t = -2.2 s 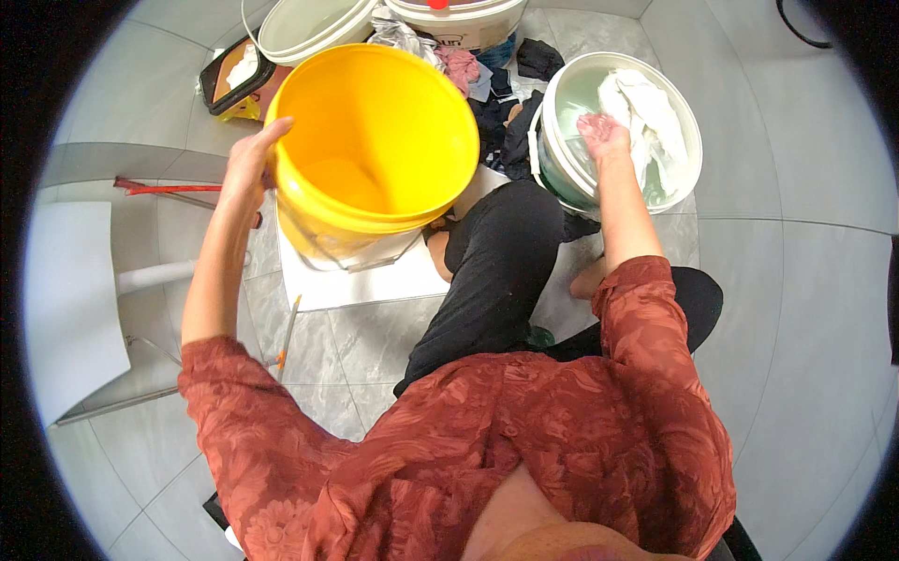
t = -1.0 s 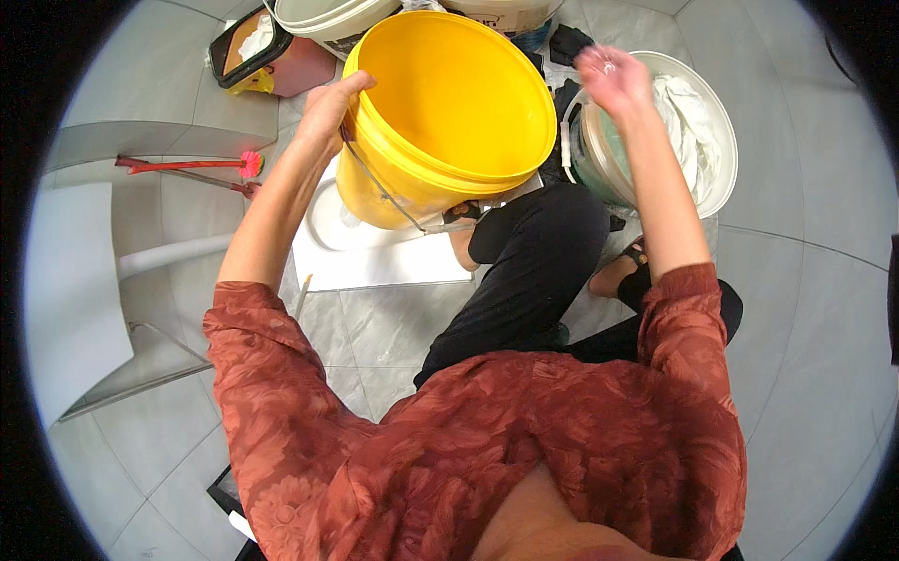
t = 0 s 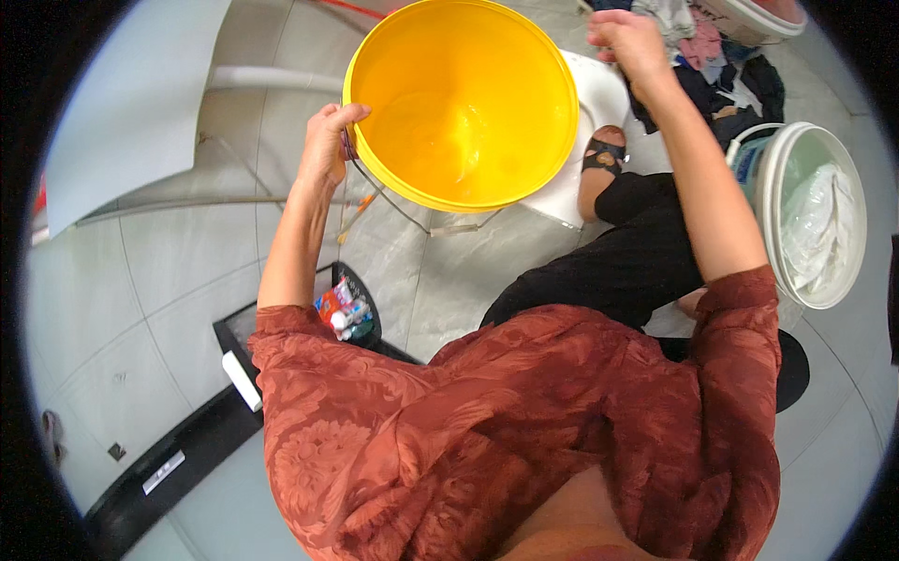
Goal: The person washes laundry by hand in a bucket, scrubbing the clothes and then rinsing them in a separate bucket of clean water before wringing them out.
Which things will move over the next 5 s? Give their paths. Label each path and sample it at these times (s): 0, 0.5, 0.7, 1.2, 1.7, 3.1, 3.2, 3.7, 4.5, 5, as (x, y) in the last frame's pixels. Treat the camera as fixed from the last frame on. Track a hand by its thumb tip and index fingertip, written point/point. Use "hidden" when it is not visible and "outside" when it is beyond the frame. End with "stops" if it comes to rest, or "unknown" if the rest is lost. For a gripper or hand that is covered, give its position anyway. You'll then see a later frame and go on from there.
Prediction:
yellow plastic bucket: (459, 107) (428, 176) (434, 173) (455, 128) (472, 115) (541, 12) (537, 12) (524, 17) (519, 14) (548, 13)
white garment: (820, 227) (820, 227) (820, 227) (820, 227) (820, 227) (820, 227) (820, 227) (827, 227) (802, 198) (811, 215)
left hand: (365, 107)/(359, 112) (387, 133)/(389, 142) (429, 117)/(421, 128) (501, 75)/(480, 83) (519, 75)/(497, 78) (444, 24)/(463, 14) (440, 29)/(454, 16) (427, 26)/(434, 12) outside (798, 237)/(805, 211)
right hand: (599, 30)/(594, 27) (590, 28)/(582, 32) (598, 31)/(591, 36) (592, 30)/(585, 35) (599, 25)/(594, 32) (799, 147)/(790, 137) (823, 191)/(816, 180) (784, 201)/(804, 190) (820, 237)/(819, 228) (831, 220)/(832, 219)

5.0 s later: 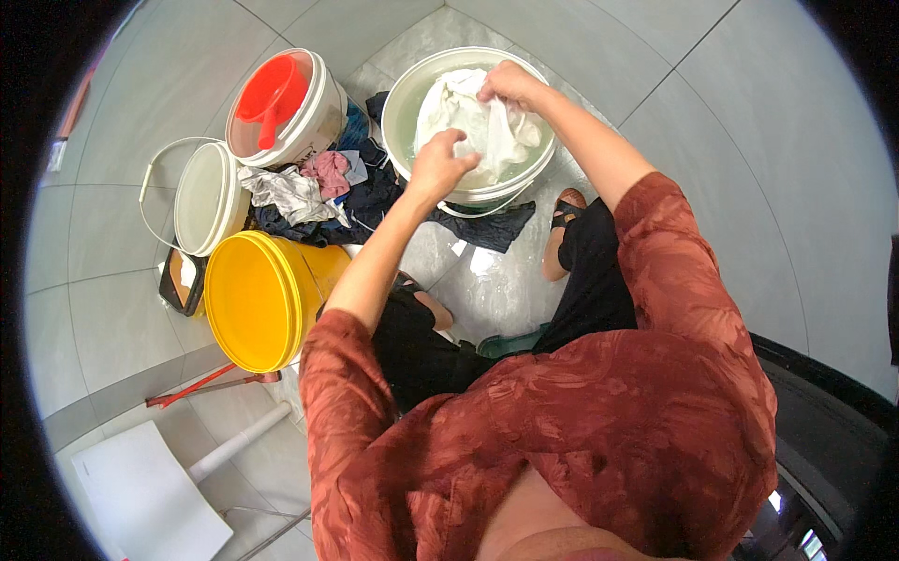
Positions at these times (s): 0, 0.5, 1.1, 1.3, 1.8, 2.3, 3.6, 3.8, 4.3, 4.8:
white garment: (478, 123) (483, 112) (479, 94) (479, 78) (478, 99) (492, 105) (487, 116) (471, 104) (461, 40) (464, 58)
left hand: (477, 157)/(462, 138) (437, 119)/(442, 112) (439, 112)/(418, 106) (415, 70)/(386, 67) (400, 65)/(395, 70) (427, 102)/(424, 102) (423, 98)/(430, 98) (391, 68)/(398, 69) outside outside
right hand: (484, 98)/(486, 95) (528, 94)/(515, 81) (502, 51)/(500, 55) (534, 19)/(529, 21) (549, 56)/(557, 55) (537, 60)/(539, 64) (542, 67)/(541, 67) (533, 36)/(526, 40) outside outside

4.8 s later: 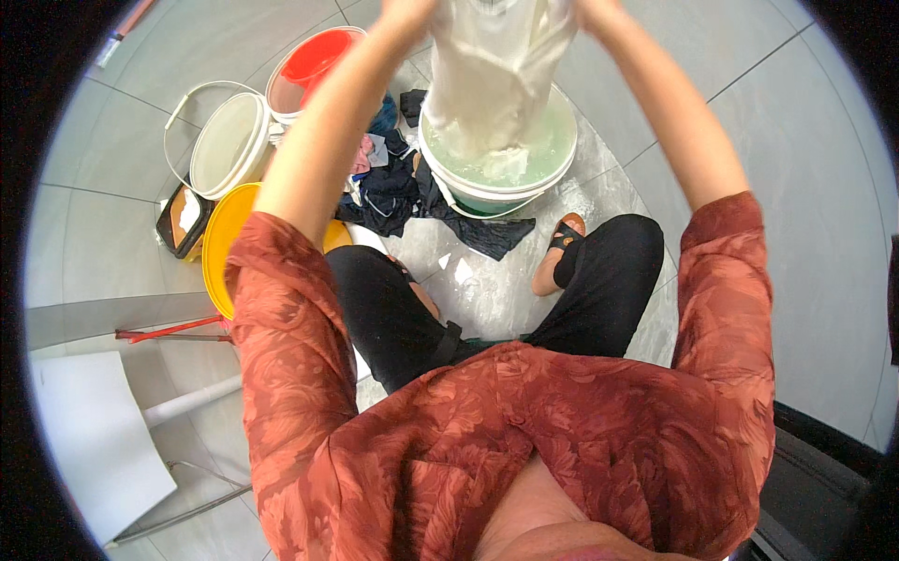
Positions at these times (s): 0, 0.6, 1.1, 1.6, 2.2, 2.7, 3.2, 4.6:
white garment: (494, 73) (468, 141) (485, 147) (477, 116) (482, 117) (503, 119) (488, 133) (503, 110)
left hand: outside (457, 164)/(457, 160) (447, 128)/(443, 127) (406, 71)/(408, 82) (439, 68)/(443, 74) (451, 99)/(462, 109) (490, 83)/(491, 91) (513, 143)/(494, 133)
right hand: outside (476, 151)/(473, 147) (519, 117)/(518, 115) (535, 82)/(525, 85) (523, 87)/(516, 84) (438, 121)/(449, 122) (486, 107)/(483, 96) (500, 51)/(496, 77)

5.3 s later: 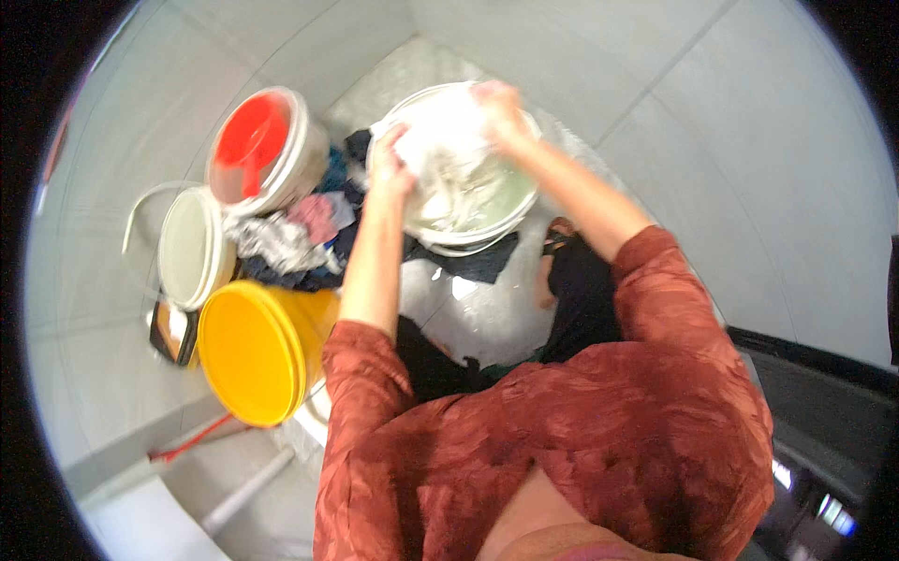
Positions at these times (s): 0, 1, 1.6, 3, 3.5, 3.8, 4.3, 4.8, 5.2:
white garment: (449, 151) (429, 143) (439, 158) (444, 160) (448, 152) (433, 156) (446, 155) (492, 168) (432, 181)
left hand: (399, 125)/(408, 119) (414, 124)/(426, 119) (418, 125)/(429, 123) (412, 131)/(437, 130) (437, 133)/(445, 127) (420, 127)/(441, 128) (436, 131)/(436, 126) (419, 124)/(458, 143) (393, 133)/(430, 138)
right hand: (464, 97)/(463, 102) (442, 139)/(451, 134) (425, 123)/(431, 128) (406, 191)/(404, 180) (456, 113)/(468, 106) (402, 154)/(410, 131) (444, 119)/(454, 109) (467, 158)/(468, 140) (420, 194)/(407, 153)

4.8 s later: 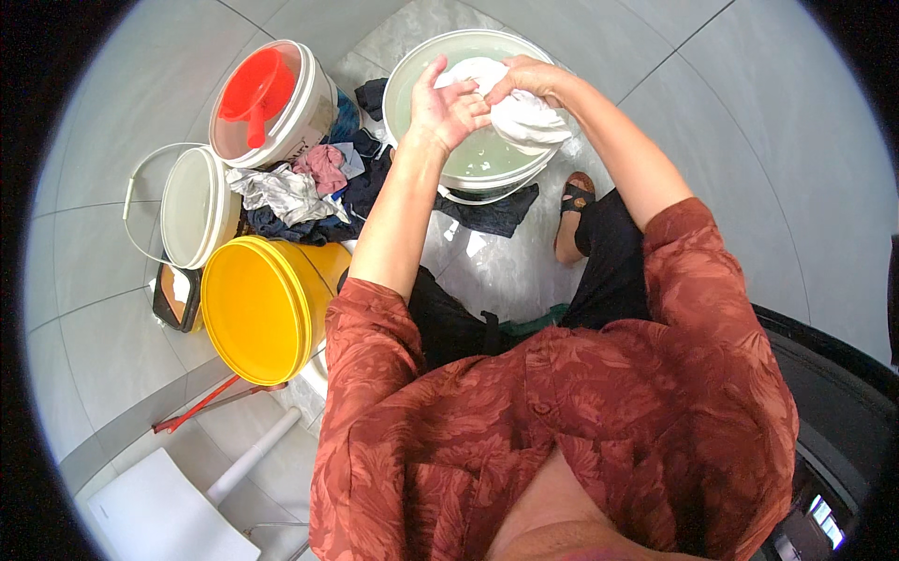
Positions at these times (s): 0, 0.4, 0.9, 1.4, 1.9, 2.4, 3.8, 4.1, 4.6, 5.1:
white garment: (517, 112) (453, 122) (466, 126) (485, 122) (475, 114) (444, 92) (469, 112) (455, 106) (458, 136) (457, 106)
left hand: (442, 62)/(483, 84) (414, 73)/(452, 80) (439, 79)/(445, 75) (444, 66)/(459, 77) (437, 76)/(465, 90) (445, 86)/(446, 80) (416, 72)/(438, 83) (427, 73)/(442, 80) (424, 80)/(437, 74) (393, 60)/(396, 65)
right hand: (492, 100)/(492, 84) (441, 132)/(428, 91) (444, 86)/(454, 89) (463, 89)/(459, 88) (439, 130)/(444, 101) (461, 111)/(470, 99) (454, 94)/(450, 75) (420, 135)/(412, 107) (425, 95)/(432, 97) (507, 124)/(499, 115)

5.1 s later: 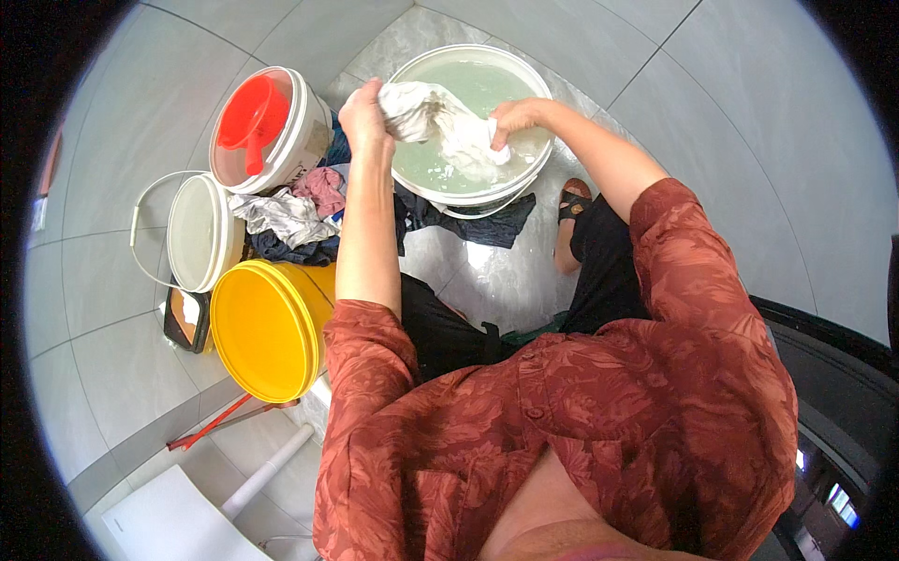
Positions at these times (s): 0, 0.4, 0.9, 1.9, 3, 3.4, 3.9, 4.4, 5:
white garment: (447, 123) (437, 107) (450, 118) (453, 133) (460, 104) (452, 96) (450, 99) (450, 78) (464, 117)
left hand: (380, 83)/(383, 87) (490, 133)/(466, 104) (413, 104)/(426, 105) (415, 102)/(420, 111) (377, 83)/(373, 80) (375, 83)/(374, 81) (346, 73)/(361, 74) (357, 73)/(372, 77) (434, 122)/(422, 119)
right hand: (498, 137)/(491, 128) (466, 92)/(466, 98) (478, 124)/(485, 129) (476, 116)/(468, 109) (491, 46)/(494, 51) (515, 46)/(522, 55) (522, 66)/(519, 61) (529, 13)/(514, 11) (469, 116)/(473, 104)

